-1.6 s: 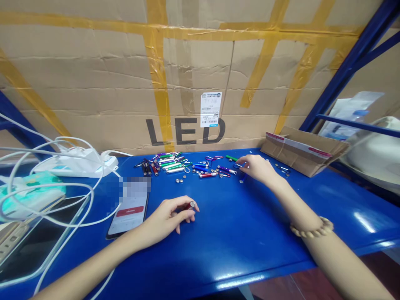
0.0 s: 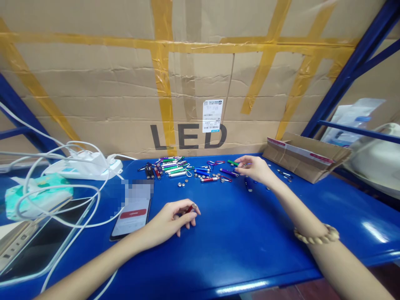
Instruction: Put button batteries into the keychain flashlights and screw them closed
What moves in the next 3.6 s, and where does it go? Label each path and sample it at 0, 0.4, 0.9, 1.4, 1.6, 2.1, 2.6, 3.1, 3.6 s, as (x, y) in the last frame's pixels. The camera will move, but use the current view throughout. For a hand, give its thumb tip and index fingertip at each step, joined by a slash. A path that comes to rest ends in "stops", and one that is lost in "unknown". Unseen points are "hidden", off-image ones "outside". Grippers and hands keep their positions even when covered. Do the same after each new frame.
right hand: (236, 168)/(234, 164) (230, 175)/(227, 173) (226, 172)/(222, 177) (230, 169)/(219, 165) (224, 171)/(218, 165) (223, 167)/(220, 166) (224, 170)/(220, 169) (221, 171)/(220, 178) (215, 180)/(210, 179)

